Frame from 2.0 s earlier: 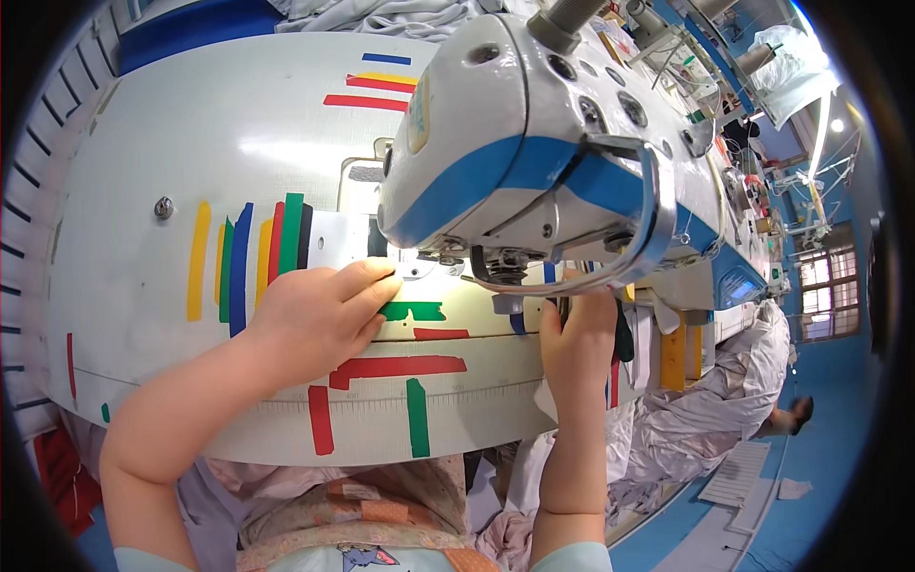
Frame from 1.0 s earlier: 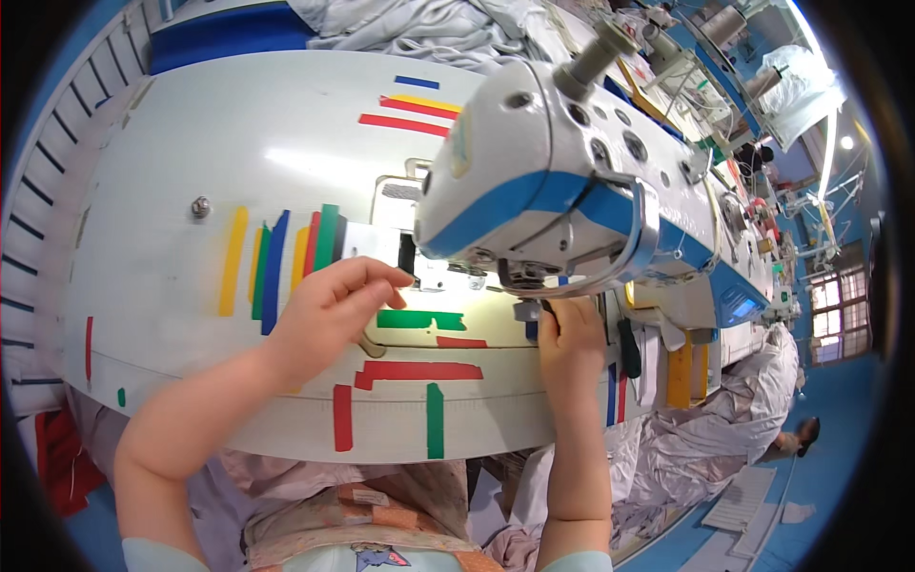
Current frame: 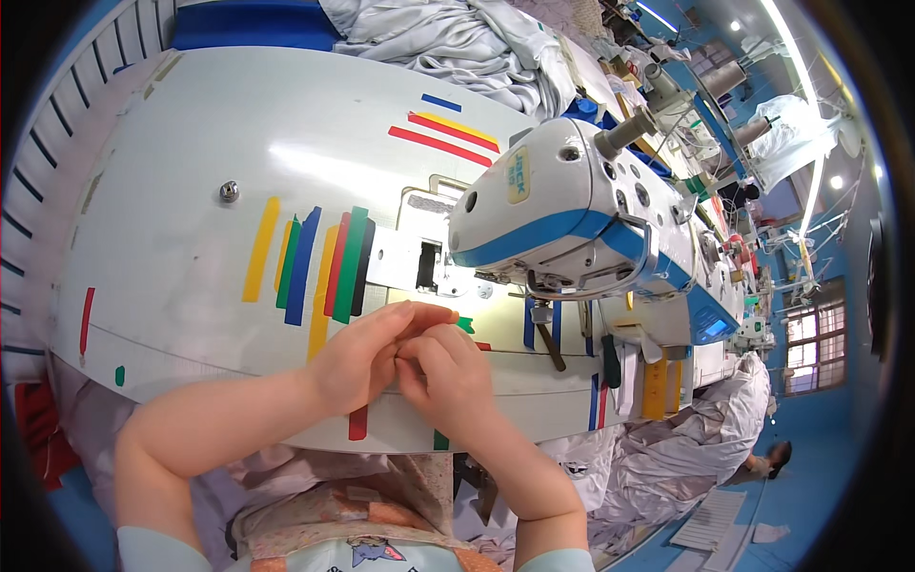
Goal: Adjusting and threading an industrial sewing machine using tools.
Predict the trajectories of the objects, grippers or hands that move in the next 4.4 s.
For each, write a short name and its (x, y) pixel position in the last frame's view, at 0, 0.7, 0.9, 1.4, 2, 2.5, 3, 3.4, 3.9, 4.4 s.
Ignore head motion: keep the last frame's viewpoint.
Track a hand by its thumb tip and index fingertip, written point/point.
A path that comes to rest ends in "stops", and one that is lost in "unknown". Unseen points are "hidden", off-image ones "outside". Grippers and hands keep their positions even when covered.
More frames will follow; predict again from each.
long screwdriver with dark green handle: (608, 345) (608, 345) (608, 345) (608, 345) (608, 345) (608, 345) (609, 345) (626, 371) (693, 490) (735, 372)
left hand: (404, 308)/(449, 317) (418, 320)/(452, 320) (414, 316)/(452, 316) (399, 296)/(412, 278) (392, 294)/(405, 275) (387, 295)/(401, 273) (386, 313)/(387, 314) (381, 311)/(394, 304) (453, 327)/(475, 311) (466, 322)/(483, 311)
right hand: (407, 360)/(408, 352) (406, 364)/(400, 348) (406, 365)/(398, 347) (470, 301)/(473, 298) (472, 308)/(467, 299) (471, 313)/(460, 297) (606, 358)/(618, 342) (621, 392)/(632, 375) (715, 532)/(743, 523) (819, 451)/(850, 402)

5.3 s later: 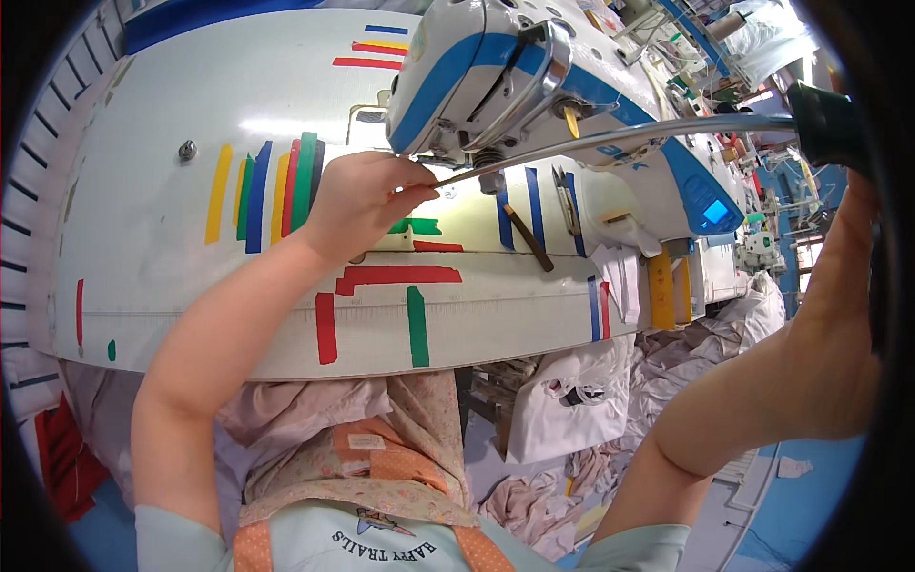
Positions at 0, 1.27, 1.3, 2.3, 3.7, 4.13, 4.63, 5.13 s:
long screwdriver with dark green handle: (708, 124) (690, 139) (691, 138) (690, 143) (687, 149) (687, 127) (681, 123) (682, 108)
right hand: (842, 275)/(854, 224) (827, 237)/(838, 160) (831, 241)/(841, 166) (849, 232)/(854, 161) (826, 221)/(824, 132) (838, 221)/(837, 154) (841, 184)/(831, 110) unknown

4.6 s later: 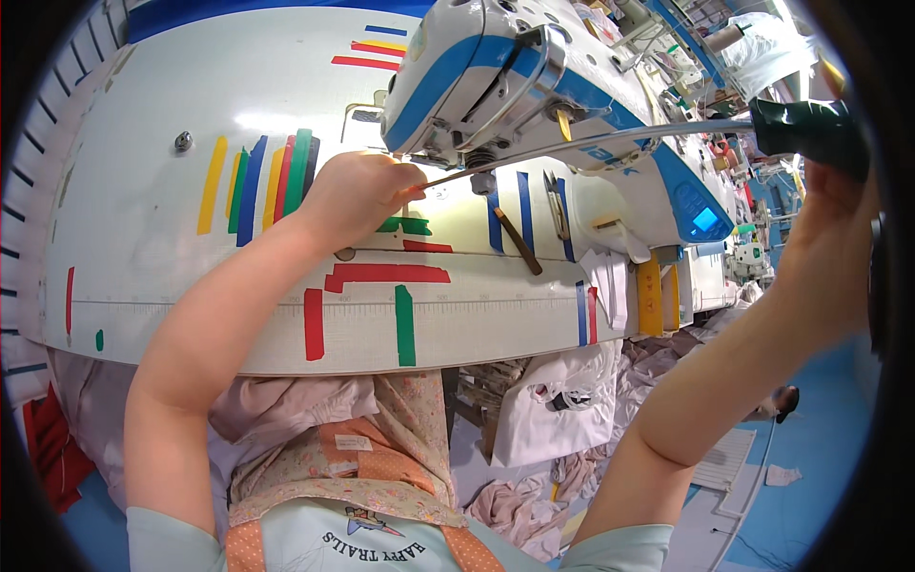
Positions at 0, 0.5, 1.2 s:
right hand: (831, 190)/(824, 119) (832, 164)/(819, 84) unknown

